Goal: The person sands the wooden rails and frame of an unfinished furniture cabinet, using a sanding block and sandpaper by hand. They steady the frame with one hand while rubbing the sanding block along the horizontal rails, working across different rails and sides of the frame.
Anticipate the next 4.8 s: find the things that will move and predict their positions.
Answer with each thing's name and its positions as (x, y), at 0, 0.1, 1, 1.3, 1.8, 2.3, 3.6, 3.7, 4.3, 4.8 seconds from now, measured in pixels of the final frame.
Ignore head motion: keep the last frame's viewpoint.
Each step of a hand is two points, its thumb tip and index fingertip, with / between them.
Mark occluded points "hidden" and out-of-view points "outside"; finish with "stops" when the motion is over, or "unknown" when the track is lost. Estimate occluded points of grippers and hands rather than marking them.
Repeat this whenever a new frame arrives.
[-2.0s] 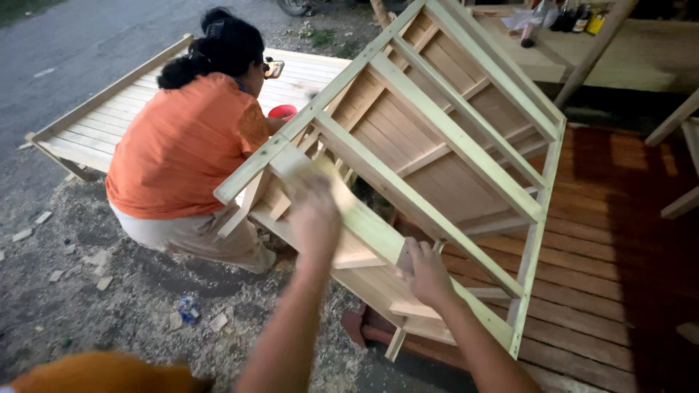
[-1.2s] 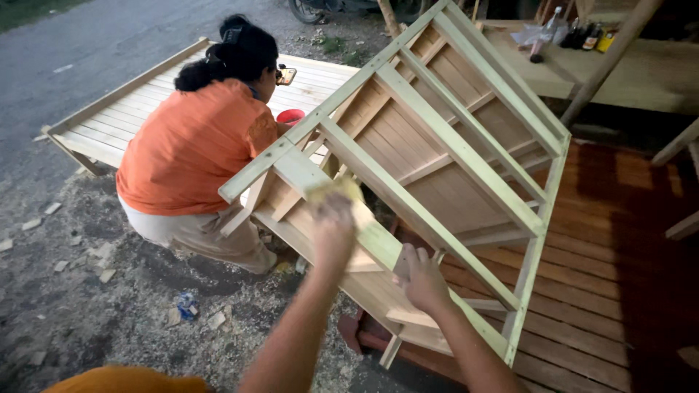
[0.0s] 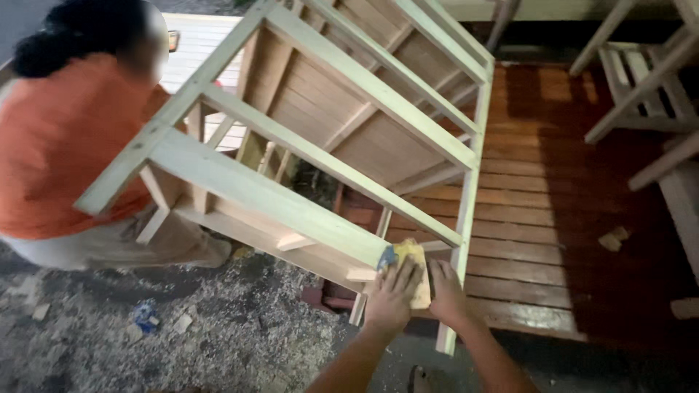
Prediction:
yellow and dark gray sandpaper: (405, 265) (405, 271) (432, 291) (357, 260) (405, 282) (417, 285) (398, 270) (340, 241) (342, 243) (293, 218)
left hand: (406, 292)/(422, 258) (400, 297)/(428, 272) (410, 315)/(446, 305) (342, 289)/(376, 270) (385, 306)/(420, 294) (408, 311)/(436, 304) (409, 287)/(412, 268) (333, 268)/(351, 241) (349, 258)/(351, 236) (304, 232)/(307, 220)
right hand: (426, 289)/(430, 256) (432, 297)/(438, 264) (441, 334)/(457, 294) (440, 335)/(459, 292) (438, 338)/(471, 294) (443, 340)/(470, 297) (449, 330)/(460, 291) (448, 330)/(459, 292) (448, 333)/(458, 291) (429, 317)/(452, 287)

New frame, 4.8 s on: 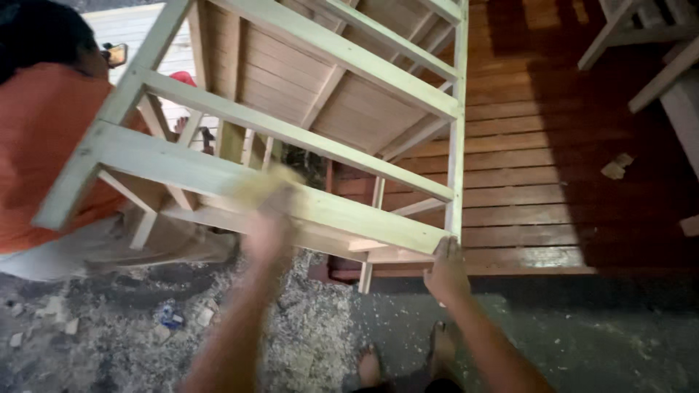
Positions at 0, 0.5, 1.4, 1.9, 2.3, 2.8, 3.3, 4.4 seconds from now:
yellow and dark gray sandpaper: (269, 192) (145, 159) (311, 196) (429, 236) (353, 221) (390, 237) (382, 230) (171, 187)
left hand: (282, 205)/(284, 191) (178, 179)/(160, 161) (330, 216)/(319, 188) (446, 260)/(446, 233) (368, 252)/(380, 237) (399, 274)/(411, 253) (385, 237)/(394, 228) (179, 188)/(198, 178)
right hand: (427, 270)/(447, 237) (369, 252)/(367, 207) (423, 274)/(431, 234) (441, 290)/(458, 259) (445, 295)/(468, 254) (446, 290)/(470, 249) (438, 284)/(466, 257) (339, 260)/(337, 201)

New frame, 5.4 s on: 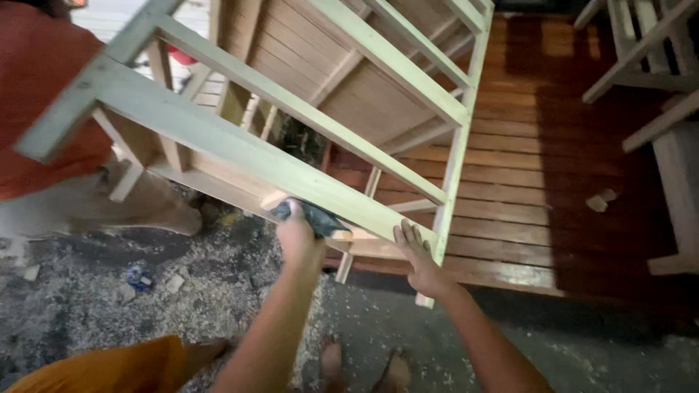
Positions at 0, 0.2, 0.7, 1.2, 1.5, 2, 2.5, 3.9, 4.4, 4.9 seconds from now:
yellow and dark gray sandpaper: (309, 216) (381, 251) (387, 249) (263, 189) outside (80, 118) (99, 138) (58, 151) (108, 123) (171, 17)
left hand: (298, 207)/(306, 203) (372, 236)/(376, 232) (376, 240)/(384, 236) (232, 184)/(250, 178) (45, 142)/(55, 123) (93, 121)/(98, 113) (77, 105)/(99, 127) (106, 157)/(97, 117) (115, 135)/(108, 115) (191, 34)/(177, 5)
right hand: (413, 271)/(394, 225) (430, 284)/(408, 236) (456, 283)/(425, 247) (419, 264)/(414, 233) (358, 234)/(366, 200) (221, 159)/(228, 111) (144, 129)/(163, 79) (158, 134)/(158, 79) (152, 131)/(165, 79) (202, 98)/(208, 76)

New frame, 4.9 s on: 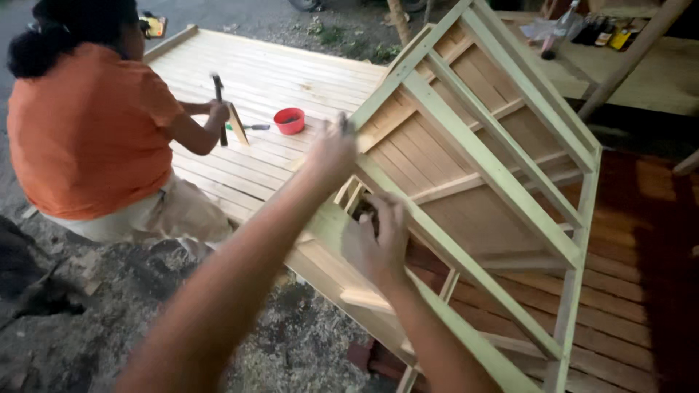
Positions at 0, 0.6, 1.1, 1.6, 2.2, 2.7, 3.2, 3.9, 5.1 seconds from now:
yellow and dark gray sandpaper: (343, 133) (370, 120) (383, 114) (343, 134) (365, 106) (367, 108) (357, 114) (371, 117) (400, 67)
left hand: (354, 149)/(351, 124) (368, 122)/(368, 92) (378, 108)/(373, 81) (368, 119)/(382, 92) (395, 105)/(398, 76) (387, 101)/(403, 73) (389, 112)/(397, 74) (400, 97)/(389, 83) (428, 78)/(426, 57)
right hand: (359, 217)/(368, 196) (391, 196)/(403, 189) (394, 201)/(405, 196) (400, 203)/(412, 198) (455, 172)/(470, 129) (449, 182)/(468, 132) (447, 181)/(467, 131) (448, 185)/(470, 130) (508, 252)/(535, 210)

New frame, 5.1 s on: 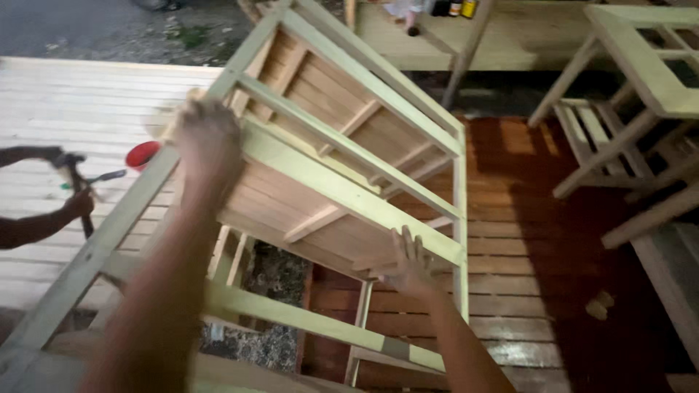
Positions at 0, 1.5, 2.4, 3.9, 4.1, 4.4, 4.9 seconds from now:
yellow and dark gray sandpaper: (183, 118) (355, 221) (229, 263) (200, 250) (201, 251) (204, 250) (211, 245)
unfinished wooden cabinet frame: (333, 213) (333, 213) (352, 205) (344, 199) (347, 198) (349, 197) (355, 193)
left hand: (227, 123)/(216, 99) (376, 251)/(378, 239) (181, 260)/(179, 260) (147, 267)/(167, 234) (147, 267)/(167, 236) (152, 259)/(175, 229) (157, 257)/(181, 225)
right hand: (378, 279)/(394, 228) (427, 301)/(434, 287) (459, 267)/(459, 260) (444, 224)/(441, 227) (447, 222)/(443, 224) (449, 223)/(448, 225) (454, 214)/(449, 217)

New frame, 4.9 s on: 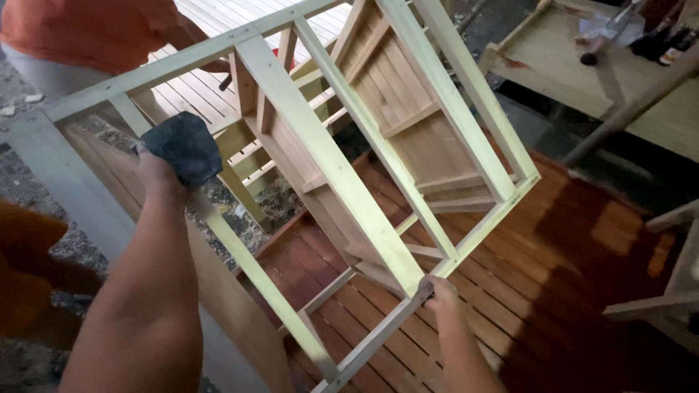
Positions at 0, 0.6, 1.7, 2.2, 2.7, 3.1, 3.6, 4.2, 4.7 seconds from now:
yellow and dark gray sandpaper: (182, 148) (190, 165) (201, 208) (214, 217) (272, 287) (321, 319) (320, 334) (410, 377) outside
unfinished wooden cabinet frame: (328, 181) (345, 191) (334, 213) (335, 218) (332, 206) (330, 206) (345, 221) (408, 242) (448, 252)
left hand: (136, 133)/(168, 123) (134, 151)/(165, 138) (161, 189)/(190, 186) (179, 206)/(198, 215) (247, 276)/(247, 287) (296, 304)/(291, 301) (303, 312)/(299, 307) (389, 345)/(379, 345) (438, 369)/(437, 375)
right hand: (425, 263)/(420, 264) (446, 273)/(447, 275) (456, 289)/(456, 292) (449, 279)/(449, 277) (432, 250)/(436, 244) (433, 245)/(436, 245) (442, 261)/(446, 259) (516, 274)/(517, 270) (583, 258)/(582, 255)

